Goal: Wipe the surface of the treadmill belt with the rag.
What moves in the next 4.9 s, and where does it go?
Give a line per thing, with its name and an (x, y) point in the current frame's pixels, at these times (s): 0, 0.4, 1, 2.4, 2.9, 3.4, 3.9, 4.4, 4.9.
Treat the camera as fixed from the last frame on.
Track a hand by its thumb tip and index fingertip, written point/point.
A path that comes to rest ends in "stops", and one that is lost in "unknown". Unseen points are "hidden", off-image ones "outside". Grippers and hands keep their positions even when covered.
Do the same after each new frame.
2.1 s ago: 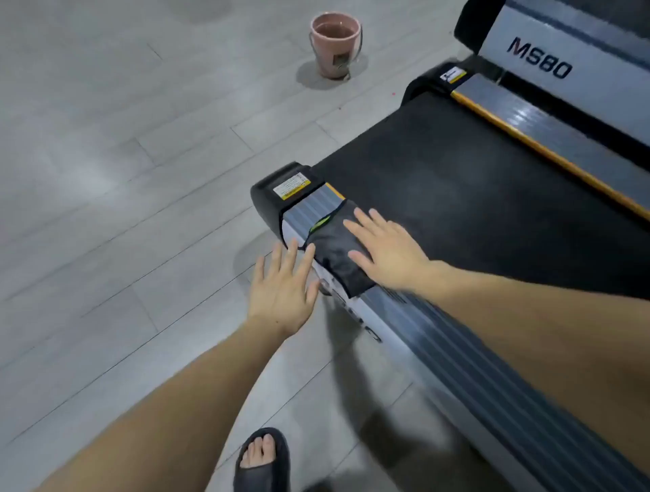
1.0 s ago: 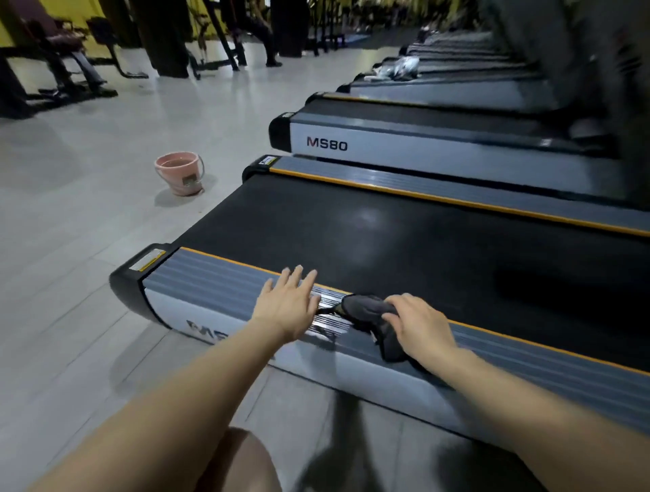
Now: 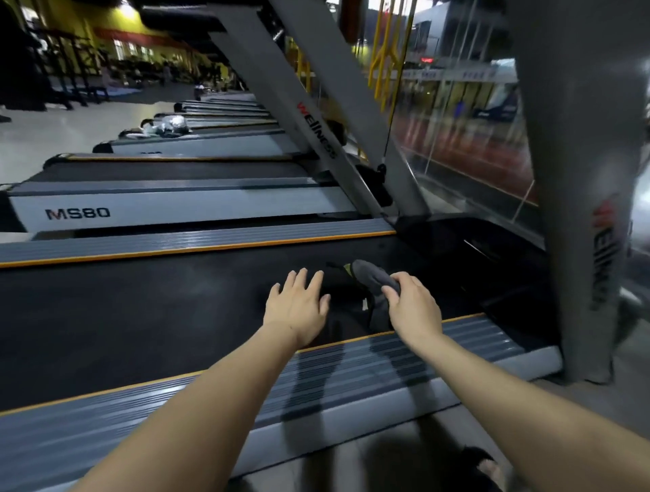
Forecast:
dark gray rag with green trim: (375, 287) (348, 269) (375, 271) (364, 251) (384, 243) (383, 237) (360, 241) (388, 237) (387, 235)
left hand: (326, 292)/(319, 269) (294, 285)/(284, 262) (328, 283)/(319, 258) (344, 255)/(342, 247) stops
right hand: (387, 285)/(391, 284) (359, 264)/(362, 261) (387, 271)/(391, 268) (368, 250)/(372, 241) (385, 245)/(386, 241) (385, 240)/(384, 237) (365, 247)/(362, 244) (386, 244)/(392, 236) (385, 242)/(388, 239)

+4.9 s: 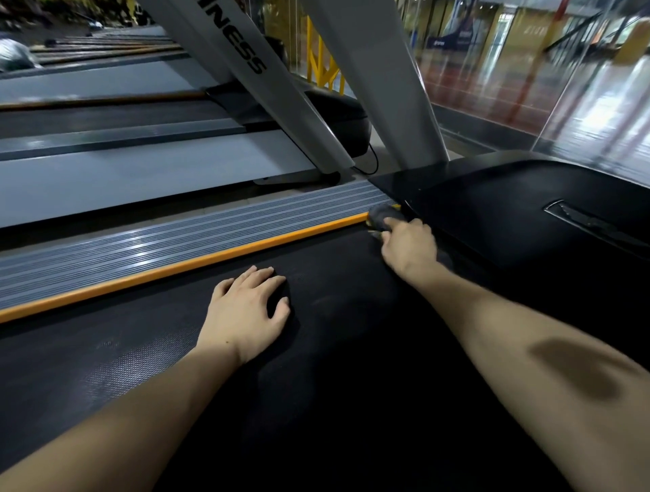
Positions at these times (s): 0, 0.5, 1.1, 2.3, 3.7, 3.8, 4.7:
dark gray rag with green trim: (386, 218) (395, 218) (344, 228) (329, 253) (361, 250) (321, 270) (418, 246)
left hand: (284, 299)/(282, 277) (283, 297)/(280, 276) (285, 297)/(278, 277) (286, 300)/(284, 281) (289, 300)/(289, 283) (290, 302)/(289, 284) (317, 314)/(314, 302)
right hand: (384, 235)/(387, 227) (397, 232)/(398, 224) (344, 243)/(345, 235) (338, 273)/(336, 259) (367, 270)/(370, 259) (332, 294)/(330, 278) (421, 264)/(424, 254)

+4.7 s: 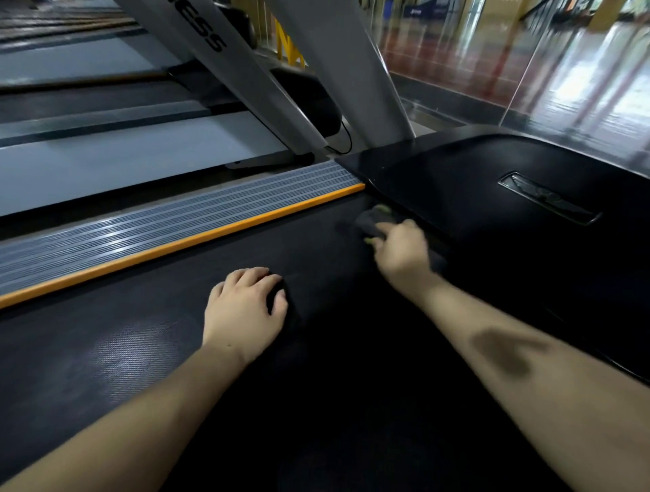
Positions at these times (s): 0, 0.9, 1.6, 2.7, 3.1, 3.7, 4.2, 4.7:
dark gray rag with green trim: (377, 223) (399, 215) (363, 242) (338, 270) (395, 241) (353, 267) (371, 258) (423, 242)
left hand: (280, 292)/(278, 282) (285, 301)/(282, 288) (285, 302)/(282, 286) (287, 301)/(283, 284) (289, 300)/(285, 284) (288, 301)/(285, 284) (290, 302)/(284, 286) (311, 321)/(306, 305)
right hand: (380, 240)/(383, 230) (405, 230)/(405, 220) (370, 268)/(372, 261) (349, 289)/(346, 279) (401, 260)/(399, 251) (360, 290)/(362, 278) (376, 278)/(373, 266) (426, 256)/(426, 245)

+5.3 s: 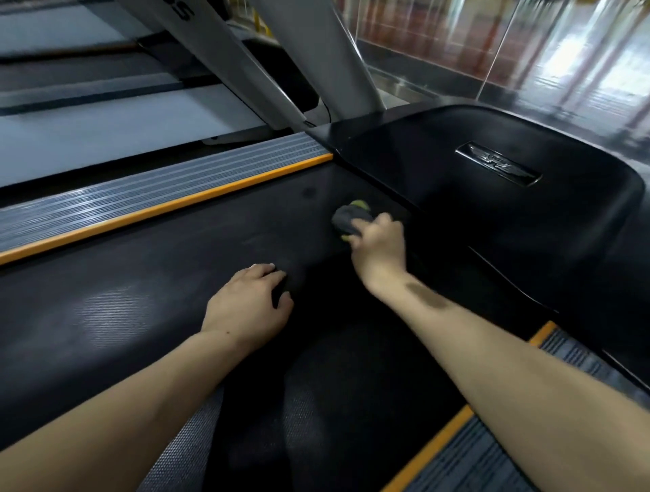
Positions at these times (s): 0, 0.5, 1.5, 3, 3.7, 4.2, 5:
dark gray rag with green trim: (352, 219) (379, 214) (407, 217) (410, 235) (399, 249) (411, 250) (367, 298)
left hand: (288, 290)/(284, 266) (287, 290)/(286, 266) (307, 302)/(286, 264) (304, 340)/(290, 303) (301, 344)/(284, 306) (313, 359)/(297, 316) (318, 365)/(298, 317)
right hand: (353, 236)/(352, 229) (380, 227)/(379, 220) (412, 238)/(414, 225) (416, 255)/(415, 240) (400, 271)/(397, 253) (410, 272)/(408, 256) (384, 319)/(377, 297)

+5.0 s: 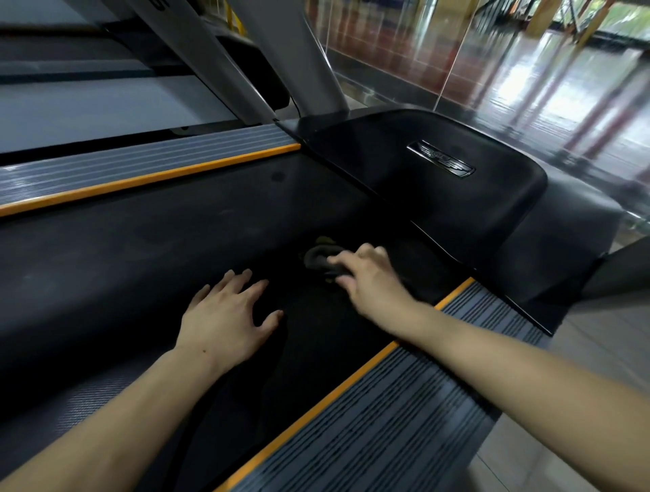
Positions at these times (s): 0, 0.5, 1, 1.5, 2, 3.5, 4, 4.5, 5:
dark gray rag with green trim: (326, 260) (336, 264) (344, 264) (352, 263) (409, 234) (284, 289) (230, 224) (151, 194) (168, 187)
left hand: (282, 307)/(266, 272) (281, 307)/(268, 271) (282, 309)/(268, 273) (281, 308)/(268, 272) (279, 308)/(266, 271) (204, 346)/(200, 307) (148, 290)/(140, 262) (36, 276)/(36, 256) outside
right hand: (340, 277)/(335, 259) (351, 283)/(348, 266) (357, 281)/(355, 267) (363, 282)/(365, 262) (417, 249)/(419, 241) (291, 305)/(293, 282) (235, 235)/(237, 223) (152, 206)/(155, 197) (175, 197)/(178, 188)

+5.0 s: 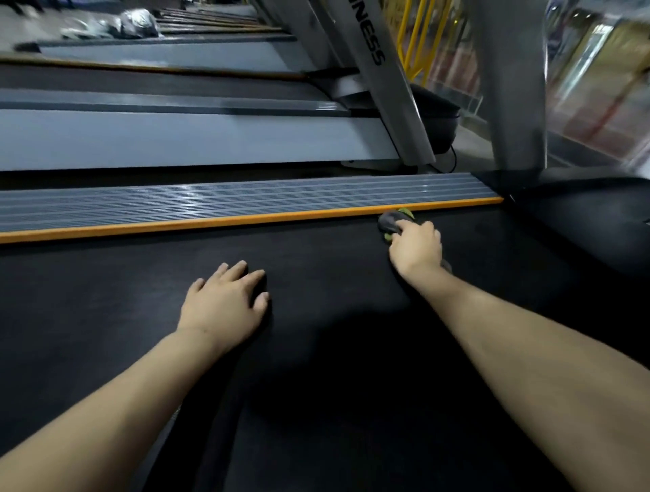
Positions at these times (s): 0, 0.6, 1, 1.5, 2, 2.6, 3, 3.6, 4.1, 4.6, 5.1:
dark gray rag with green trim: (395, 223) (401, 220) (273, 234) (346, 224) (417, 221) (405, 229) (255, 248) (270, 258) (342, 255) (422, 261) (380, 264)
left hand: (266, 291)/(264, 270) (265, 292)/(258, 268) (265, 291)/(258, 266) (266, 291)/(261, 266) (265, 291)/(261, 264) (247, 293)/(243, 268) (254, 313)/(243, 278) (254, 316)/(245, 290) (256, 327)/(243, 292) (264, 339)/(244, 306) (267, 341)/(247, 305)
right hand: (402, 235)/(401, 226) (408, 232)/(408, 226) (279, 249)/(278, 240) (344, 242)/(343, 236) (418, 233)/(422, 227) (403, 243)/(407, 232) (263, 266)/(258, 251) (278, 285)/(274, 266) (337, 282)/(339, 268) (422, 281)/(428, 264) (394, 286)/(389, 269)

